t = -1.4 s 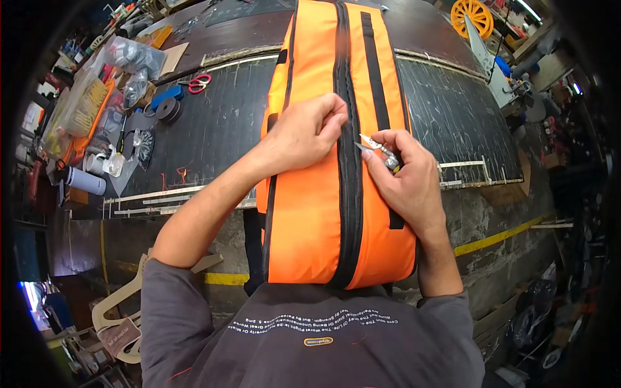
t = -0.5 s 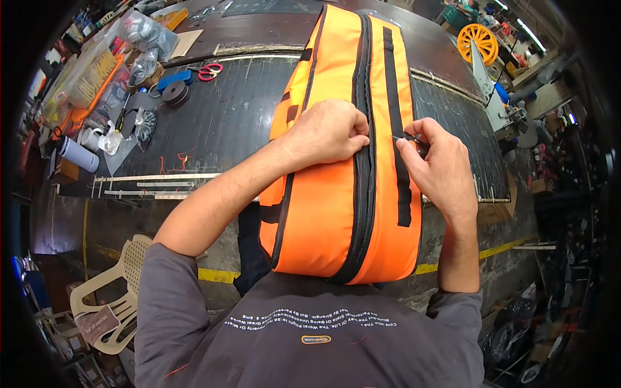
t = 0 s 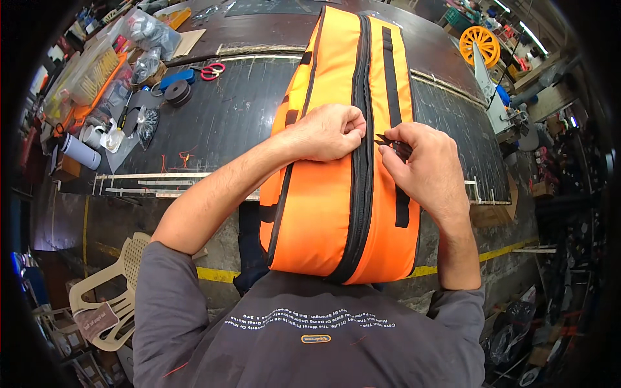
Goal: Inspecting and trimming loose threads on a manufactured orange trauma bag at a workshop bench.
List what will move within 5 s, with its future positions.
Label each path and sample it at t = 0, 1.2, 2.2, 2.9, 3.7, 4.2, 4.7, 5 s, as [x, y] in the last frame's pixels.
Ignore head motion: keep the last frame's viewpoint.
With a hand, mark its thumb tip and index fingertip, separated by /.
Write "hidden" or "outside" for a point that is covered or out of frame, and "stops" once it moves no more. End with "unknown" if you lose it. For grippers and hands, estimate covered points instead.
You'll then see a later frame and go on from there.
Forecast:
small thread snips: [394, 145] [413, 165] [400, 118] [380, 116] [376, 116] [375, 116] [379, 116] [388, 105]
left hand: [360, 135]/[355, 138] [358, 159]/[355, 153] [369, 107]/[363, 93] [354, 113]/[354, 100] [352, 113]/[354, 105] stops
right hand: [388, 146]/[394, 136] [404, 164]/[411, 154] [396, 116]/[398, 107] [378, 115]/[379, 109] [374, 118]/[377, 113] [373, 118]/[376, 112] [372, 114]/[377, 106] [384, 102]/[386, 95]

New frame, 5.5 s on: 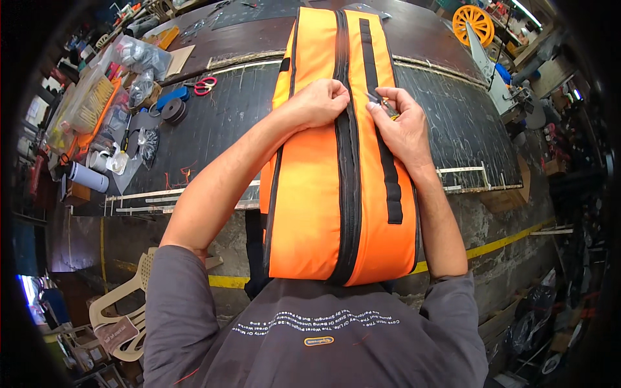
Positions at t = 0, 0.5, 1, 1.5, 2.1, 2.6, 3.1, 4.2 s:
small thread snips: [383, 105] [371, 111] [377, 107] [381, 106] [375, 71] [367, 67] [364, 68] [431, 171]
left hand: [349, 98]/[344, 104] [350, 97]/[347, 102] [343, 67]/[340, 67] [349, 65]/[345, 64] [348, 65]/[346, 61] [351, 65]/[351, 65] [350, 64]/[351, 64] [298, 119]/[285, 128]
right hand: [372, 103]/[380, 92] [362, 112]/[367, 105] [365, 106]/[370, 100] [371, 104]/[376, 96] [369, 70]/[372, 63] [365, 68]/[367, 63] [363, 68]/[366, 64] [414, 165]/[425, 174]

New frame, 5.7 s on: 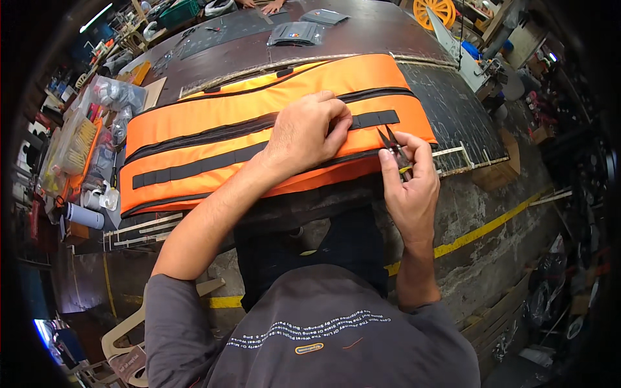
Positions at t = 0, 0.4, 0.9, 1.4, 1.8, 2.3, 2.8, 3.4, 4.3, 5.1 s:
orange trauma bag: [277, 136] [276, 132] [278, 130] [276, 132] [276, 132] [272, 134] [270, 135] [270, 138] [233, 152] [240, 145]
small thread snips: [397, 152] [387, 141] [389, 140] [381, 140] [376, 143] [375, 146] [356, 143] [420, 143] [436, 145] [423, 115]
left hand: [347, 122]/[341, 118] [350, 122]/[344, 119] [351, 126]/[345, 121] [353, 116]/[345, 117] [356, 121]/[347, 122] [341, 110]/[337, 113] [337, 113]/[334, 117] [170, 93]/[186, 95] [128, 215]/[124, 204] [195, 181]/[190, 172]
right hand: [383, 153]/[400, 137] [373, 138]/[388, 126] [378, 136]/[387, 128] [373, 135]/[381, 130] [369, 135]/[377, 132] [367, 138]/[375, 134] [350, 138]/[357, 137] [406, 132]/[417, 123] [420, 135]/[430, 129] [397, 103]/[415, 97]

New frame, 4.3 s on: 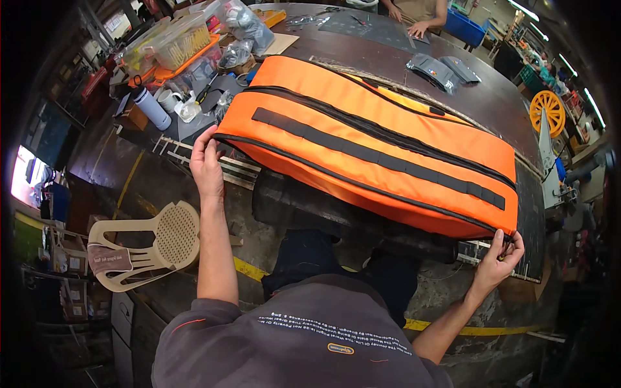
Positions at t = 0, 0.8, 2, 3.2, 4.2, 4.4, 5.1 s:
orange trauma bag: [369, 155] [377, 153] [376, 140] [391, 126] stops
small thread snips: [507, 245] [514, 217] [365, 119] [378, 105] [374, 104] [374, 102] [431, 112]
left hand: [212, 139]/[214, 126] [314, 155]/[320, 146] [330, 126]/[325, 117] [362, 101]/[362, 101] [363, 98]/[364, 100] [363, 98]/[364, 100] [349, 96]/[353, 96]
right hand: [502, 231]/[510, 229] [503, 197]/[515, 199] [356, 120]/[367, 123] [382, 112]/[383, 105] [377, 106]/[381, 106] [375, 105]/[379, 104] [414, 116]/[428, 101]

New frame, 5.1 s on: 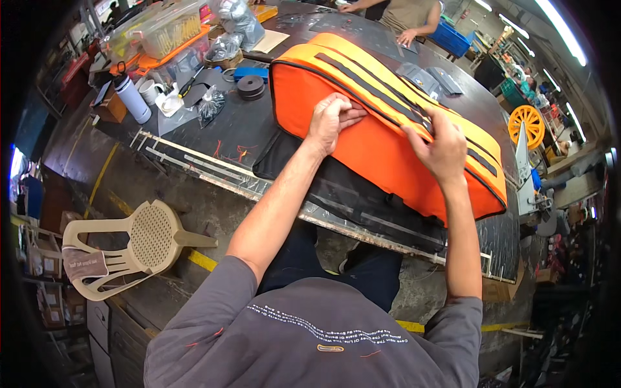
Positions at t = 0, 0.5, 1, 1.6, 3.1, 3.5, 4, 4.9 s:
orange trauma bag: [383, 134] [388, 137] [399, 143] [393, 148] [406, 147] [406, 147] [406, 147] [390, 140]
small thread snips: [427, 124] [494, 208] [501, 200] [491, 239] [428, 191] [427, 191] [426, 190] [502, 220]
left hand: [345, 102]/[349, 101] [274, 111]/[274, 118] [310, 79]/[313, 57] [329, 131]/[333, 118] [419, 163]/[416, 162] [421, 164]/[417, 164] [418, 156]/[413, 158] [288, 71]/[272, 64]
right hand: [410, 127]/[425, 113] [481, 199]/[490, 200] [484, 196]/[495, 191] [471, 229]/[490, 221] [426, 186]/[432, 193] [424, 185]/[430, 193] [423, 185]/[430, 189] [499, 206]/[498, 210]

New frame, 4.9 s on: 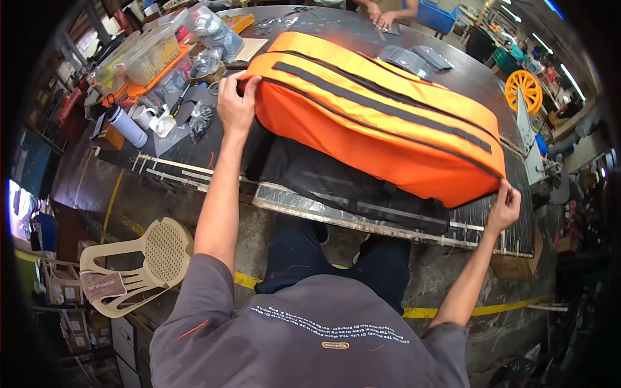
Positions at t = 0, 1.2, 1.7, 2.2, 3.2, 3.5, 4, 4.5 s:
orange trauma bag: [374, 126] [381, 128] [372, 151] [362, 149] [381, 113] [373, 112] [365, 149] [363, 159]
small thread snips: [508, 194] [500, 177] [498, 182] hidden hidden hidden hidden hidden
left hand: [261, 76]/[246, 72] [248, 98]/[252, 101] [233, 103]/[239, 112] [245, 151]/[247, 143] [247, 52]/[255, 50] [217, 83]/[236, 75] [223, 120]/[227, 118] [219, 132]/[234, 124]
right hand: [503, 180]/[503, 184] [498, 169]/[491, 167] [495, 175]/[486, 174] [490, 207]/[480, 206] [520, 150]/[509, 143] [518, 171]/[508, 160] [497, 195]/[489, 189] [475, 227]/[471, 216]

